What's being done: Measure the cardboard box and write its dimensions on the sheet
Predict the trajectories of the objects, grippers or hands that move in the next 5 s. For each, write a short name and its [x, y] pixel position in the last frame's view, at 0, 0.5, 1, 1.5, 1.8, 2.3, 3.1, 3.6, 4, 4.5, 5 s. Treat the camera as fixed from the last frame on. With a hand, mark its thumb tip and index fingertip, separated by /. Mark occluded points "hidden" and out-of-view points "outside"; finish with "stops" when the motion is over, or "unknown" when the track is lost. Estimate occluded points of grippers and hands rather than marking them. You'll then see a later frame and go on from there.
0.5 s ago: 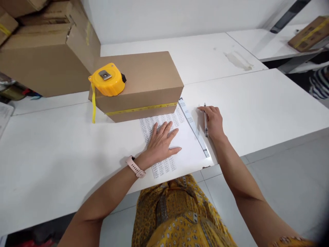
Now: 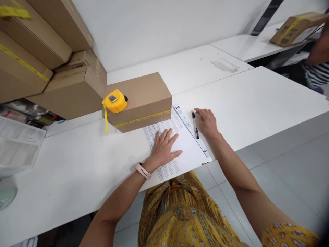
yellow tape measure: [115, 102] [115, 102] [147, 104] [135, 107] [71, 104] [92, 104] [98, 113] [98, 112] [121, 146] [174, 134] [181, 138]
right hand: [202, 117]/[194, 110] [203, 112]/[197, 108] [206, 94]/[195, 91] [147, 93]/[153, 98] [177, 68]/[182, 67] [162, 84]/[162, 86] [170, 87]/[170, 86] [170, 87]/[173, 91] [173, 60]/[176, 70] [144, 77]/[149, 79] [147, 79]/[149, 85]

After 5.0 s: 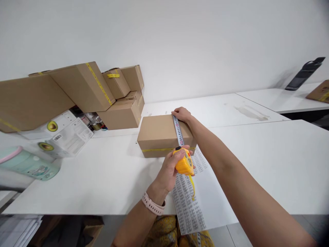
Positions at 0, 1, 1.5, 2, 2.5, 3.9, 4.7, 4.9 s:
yellow tape measure: [184, 162] [139, 164] [131, 150] [150, 149] [165, 125] [166, 133] [181, 177] [180, 186]
cardboard box with yellow tape: [164, 135] [164, 135] [166, 139] [165, 137] [167, 140] [172, 140] [168, 137] [167, 137]
left hand: [185, 150]/[188, 148] [144, 161]/[140, 150] [127, 143]/[136, 138] [147, 151]/[151, 134] [168, 112]/[173, 111] [170, 118]/[174, 117] [187, 175]/[175, 154] [190, 191]/[175, 164]
right hand: [172, 113]/[173, 117] [195, 110]/[192, 113] [191, 122]/[191, 116] [188, 118]/[180, 117] [178, 113]/[171, 109] [169, 112]/[171, 118] [172, 116]/[164, 116] [170, 116]/[164, 116]

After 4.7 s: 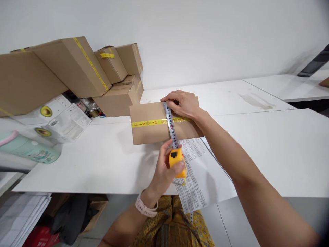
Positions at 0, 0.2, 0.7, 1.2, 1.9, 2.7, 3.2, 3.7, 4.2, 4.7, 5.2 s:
yellow tape measure: [177, 162] [176, 170] [171, 169] [174, 191] [184, 202] [150, 175] [142, 154] [126, 115] [171, 184] [167, 191] [163, 168]
black and clear pen: [215, 154] [215, 154] [215, 154] [215, 154] [215, 154] [215, 154] [215, 154] [215, 154] [223, 156] [239, 174] [218, 174]
paper sheet with handwritten numbers: [199, 174] [199, 174] [199, 174] [199, 174] [199, 174] [185, 168] [172, 170] stops
left hand: [183, 161]/[173, 141] [185, 175]/[172, 151] [180, 175]/[170, 151] [184, 205]/[172, 172] [189, 228]/[188, 184] [155, 184]/[155, 159] [146, 162]/[146, 143] [131, 118]/[126, 102] [171, 193]/[181, 173] [168, 206]/[177, 173] [166, 175]/[169, 152]
right hand: [170, 101]/[162, 101] [168, 101]/[162, 101] [168, 100]/[163, 101] [162, 110]/[168, 109] [180, 131]/[178, 120] [204, 158]/[204, 153] [201, 160]/[195, 153] [199, 159]/[194, 157] [223, 165]/[212, 152] [232, 182]/[228, 181] [219, 174]/[210, 167]

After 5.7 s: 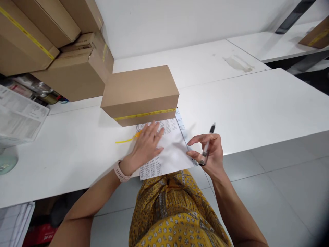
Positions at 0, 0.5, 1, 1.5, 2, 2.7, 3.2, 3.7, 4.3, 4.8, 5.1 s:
black and clear pen: [207, 144] [193, 129] [197, 126] [197, 126] [197, 125] [198, 126] [199, 126] [200, 125] [200, 125] stops
left hand: [163, 148]/[164, 130] [181, 165]/[180, 142] [184, 162]/[181, 142] stops
right hand: [187, 151]/[203, 144] [181, 125]/[179, 124] [176, 127]/[182, 130] [176, 127]/[182, 131] [176, 126]/[183, 130] [177, 127]/[184, 131] [178, 126]/[184, 130] stops

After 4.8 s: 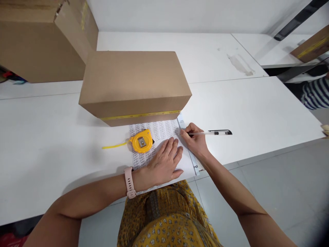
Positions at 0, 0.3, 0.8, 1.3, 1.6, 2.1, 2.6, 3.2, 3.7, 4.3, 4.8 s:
yellow tape measure: [142, 141] [142, 141] [142, 141] [142, 141] [142, 141] [142, 141] [142, 141] [157, 168] [116, 161] [36, 74] [53, 70]
black and clear pen: [206, 133] [207, 132] [207, 133] [208, 132] [206, 133] [219, 135] [191, 130] [192, 135] stops
right hand: [181, 130]/[188, 136] [182, 130]/[189, 135] [182, 129]/[189, 135] [182, 129]/[189, 135] [182, 129]/[189, 135] [191, 124]/[195, 130] [203, 127]/[196, 114] [181, 163]/[169, 153] [206, 141]/[209, 143] [185, 66]/[192, 68] [174, 69]/[181, 72]

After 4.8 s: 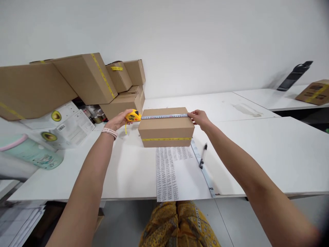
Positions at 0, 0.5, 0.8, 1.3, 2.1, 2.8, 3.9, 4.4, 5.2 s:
yellow tape measure: [133, 116] [134, 118] [169, 158] [172, 139] [139, 142] [151, 137] [184, 148] [180, 150] [174, 177]
cardboard box with yellow tape: [166, 127] [166, 127] [166, 127] [166, 127] [166, 127] hidden [165, 114] [165, 115] [165, 124]
left hand: [134, 110]/[137, 114] [138, 119]/[140, 117] [172, 154]/[176, 153] [174, 128]/[178, 134] [148, 143]/[137, 135] [154, 133]/[148, 126] [191, 147]/[182, 142] [188, 149]/[180, 142] [181, 188]/[173, 166]
right hand: [187, 114]/[191, 116] [189, 112]/[191, 115] [174, 104]/[176, 109] [172, 103]/[171, 110] [197, 108]/[192, 108] unknown

